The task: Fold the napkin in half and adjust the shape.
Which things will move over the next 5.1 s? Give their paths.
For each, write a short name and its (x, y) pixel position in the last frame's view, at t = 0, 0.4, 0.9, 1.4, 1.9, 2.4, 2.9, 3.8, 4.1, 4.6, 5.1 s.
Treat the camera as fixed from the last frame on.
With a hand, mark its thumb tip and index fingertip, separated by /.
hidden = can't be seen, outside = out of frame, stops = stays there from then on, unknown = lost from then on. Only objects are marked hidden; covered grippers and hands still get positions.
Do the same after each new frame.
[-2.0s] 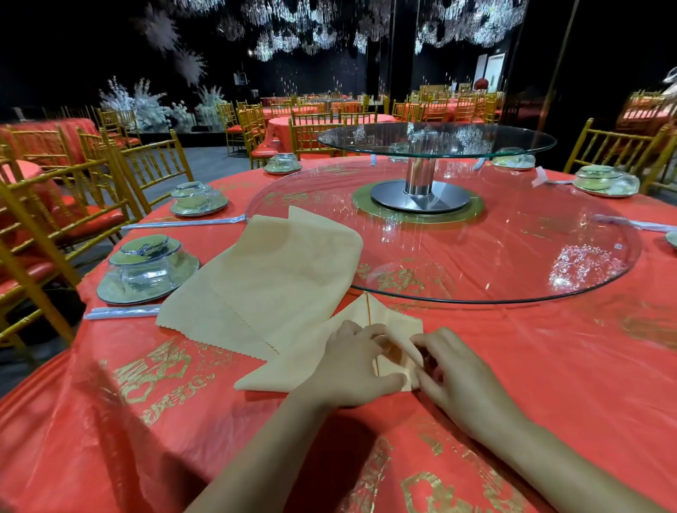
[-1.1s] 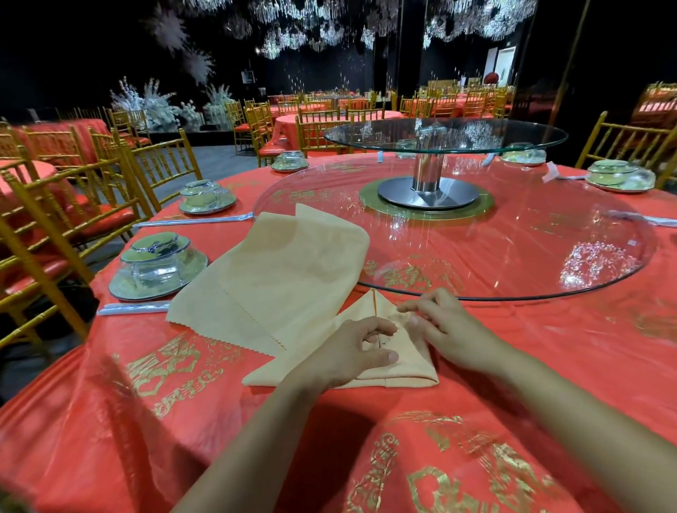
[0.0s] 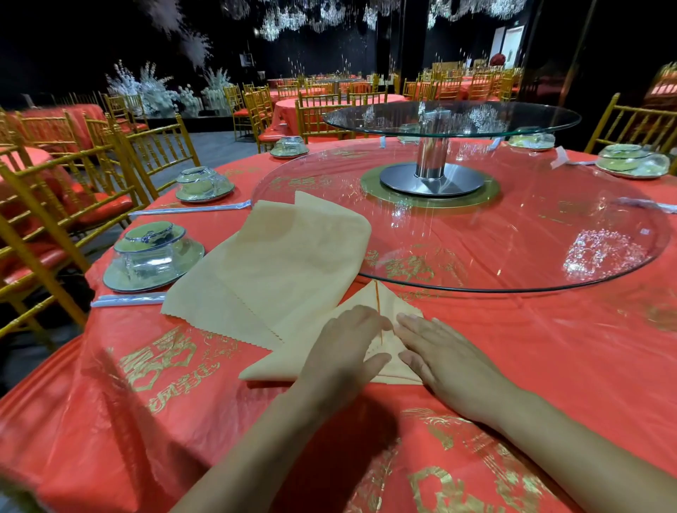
pale yellow cloth napkin: (385, 338) (370, 335) (368, 332) (364, 335) (356, 339) (354, 342) (379, 330) (386, 335) stops
left hand: (389, 349)/(391, 328) (362, 387)/(384, 391) (365, 378)/(384, 371) (357, 390)/(382, 381) (303, 352)/(286, 351) (307, 359)/(282, 347) (354, 357)/(356, 328) (372, 381)/(362, 362) (368, 372)/(364, 353) (354, 376)/(347, 380) (350, 383)/(348, 390)
right hand: (413, 354)/(387, 319) (413, 366)/(393, 312) (423, 375)/(395, 317) (391, 381)/(382, 331) (378, 412)/(382, 376) (373, 430)/(343, 371) (374, 408)/(344, 373) (390, 346)/(401, 340) (395, 346)/(392, 341) (397, 357)/(408, 341) (423, 349)/(420, 343)

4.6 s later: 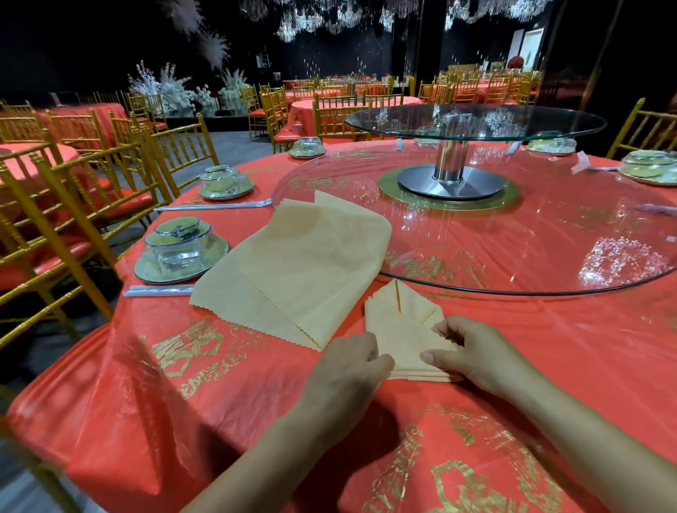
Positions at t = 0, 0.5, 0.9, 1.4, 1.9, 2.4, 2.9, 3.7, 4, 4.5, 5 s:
pale yellow cloth napkin: (405, 332) (406, 333) (415, 330) (411, 331) (411, 333) (420, 333) (421, 333) (413, 324) (416, 328) (419, 339) (418, 345)
left hand: (376, 370)/(369, 375) (371, 378)/(370, 384) (406, 342)/(404, 337) (388, 346)/(402, 338) (394, 347)/(402, 330) (412, 338)/(416, 330) (420, 335)/(420, 318) (443, 331)/(435, 330) (442, 339)/(443, 347) (444, 316)/(444, 331) (442, 324)/(444, 329)
right hand: (418, 354)/(429, 339) (444, 347)/(441, 342) (437, 351)/(455, 351) (436, 337)/(410, 312) (431, 337)/(424, 329) (441, 351)/(450, 343) (445, 346)/(443, 336) (438, 322)/(437, 315) (446, 323)/(433, 318) (443, 317)/(437, 314) (443, 317)/(439, 317)

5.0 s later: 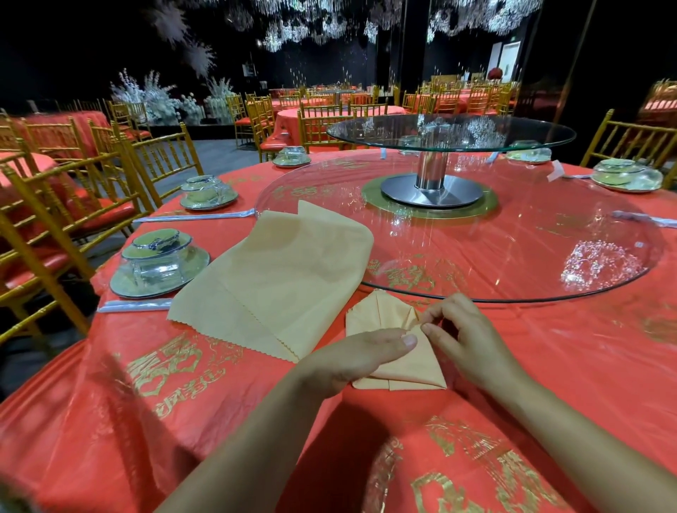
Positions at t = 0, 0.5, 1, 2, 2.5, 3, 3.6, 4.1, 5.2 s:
pale yellow cloth napkin: (399, 355) (396, 331) (394, 339) (389, 344) (379, 338) (388, 330) (410, 300) (384, 305) (392, 307)
left hand: (421, 334)/(425, 339) (416, 350)/(405, 345) (389, 356)/(389, 327) (350, 373)/(362, 351) (357, 373)/(365, 347) (384, 346)/(366, 337) (383, 345)/(383, 333) (350, 333)/(348, 322) (383, 331)/(354, 331)
right hand: (423, 327)/(419, 326) (421, 356)/(418, 353) (400, 399)/(417, 384) (400, 320)/(416, 327) (391, 396)/(383, 325) (368, 398)/(394, 353) (418, 339)/(425, 321) (406, 349)/(406, 326) (387, 341)/(407, 329)

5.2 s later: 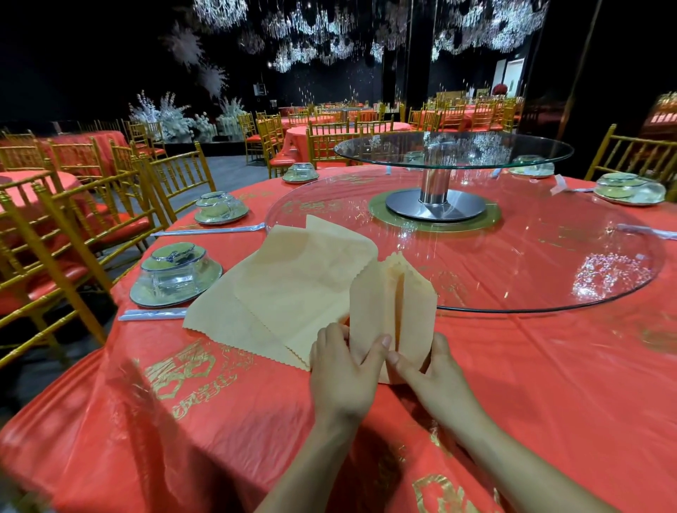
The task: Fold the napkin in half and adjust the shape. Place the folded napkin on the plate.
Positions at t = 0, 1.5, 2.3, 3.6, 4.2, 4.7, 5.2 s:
pale yellow cloth napkin: (394, 315) (399, 330) (394, 334) (264, 225) (232, 198) (217, 209) (208, 209)
left hand: (385, 338)/(358, 339) (339, 331)/(362, 335) (337, 339)/(362, 353) (231, 233)/(249, 242) (218, 200)/(219, 200) (215, 216)/(220, 219) (211, 219)/(222, 216)
right hand: (389, 348)/(409, 337) (440, 340)/(415, 355) (436, 344)/(411, 349) (300, 236)/(283, 250) unknown

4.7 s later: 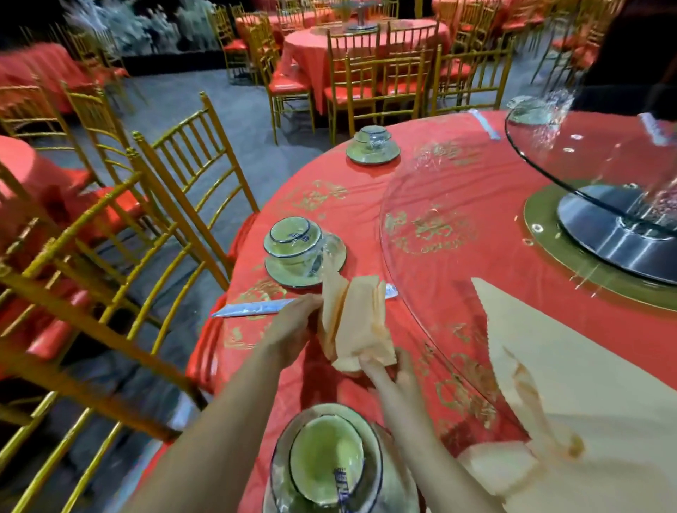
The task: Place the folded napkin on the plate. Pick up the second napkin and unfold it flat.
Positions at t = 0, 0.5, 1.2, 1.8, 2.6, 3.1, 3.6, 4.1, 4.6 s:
pale yellow cloth napkin: (355, 319) (345, 328) stops
pale yellow cloth napkin: (577, 423) (577, 423) (577, 423) (577, 423) outside outside outside outside outside
left hand: (326, 300)/(338, 309) (322, 306)/(339, 302) (315, 304)/(332, 298) (275, 307)/(289, 306) (638, 486)/(610, 468) outside outside outside outside
right hand: (355, 348)/(370, 342) (366, 367)/(375, 358) (345, 390)/(383, 331) (473, 470)/(479, 386) outside outside outside outside outside

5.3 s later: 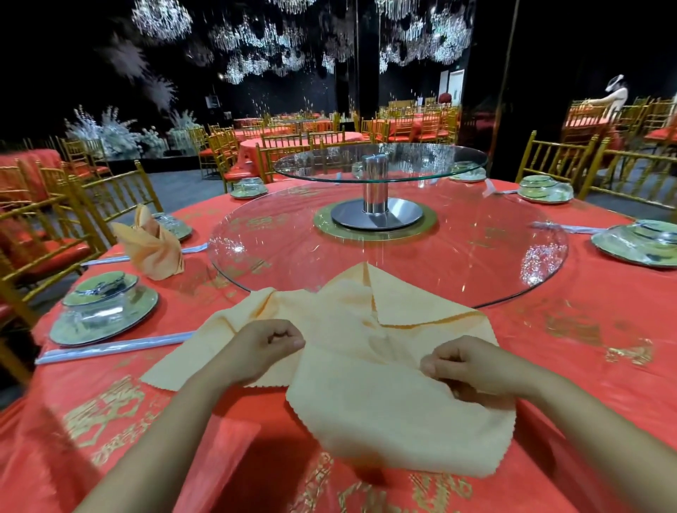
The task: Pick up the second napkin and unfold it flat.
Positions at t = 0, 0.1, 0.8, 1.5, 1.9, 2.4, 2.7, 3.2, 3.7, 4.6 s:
pale yellow cloth napkin: (360, 360) (362, 374) (382, 377) (364, 355) (372, 366) (361, 362) (352, 323) (367, 351) (357, 347) (356, 349)
left hand: (302, 338)/(303, 351) (305, 360)/(302, 373) (261, 325)/(252, 336) (253, 263)/(239, 252) (298, 296)/(290, 279) (303, 271)/(300, 277) (262, 247)/(261, 251) (324, 294)/(321, 293) (309, 307)/(302, 285) (290, 410)/(301, 404)
right hand: (423, 366)/(439, 379) (423, 344)/(418, 333) (512, 313)/(527, 294) (441, 242)/(442, 238) (420, 270)/(413, 256) (404, 266)/(403, 267) (430, 238)/(423, 236) (388, 271)/(389, 259) (380, 300)/(370, 287) (403, 399)/(377, 393)

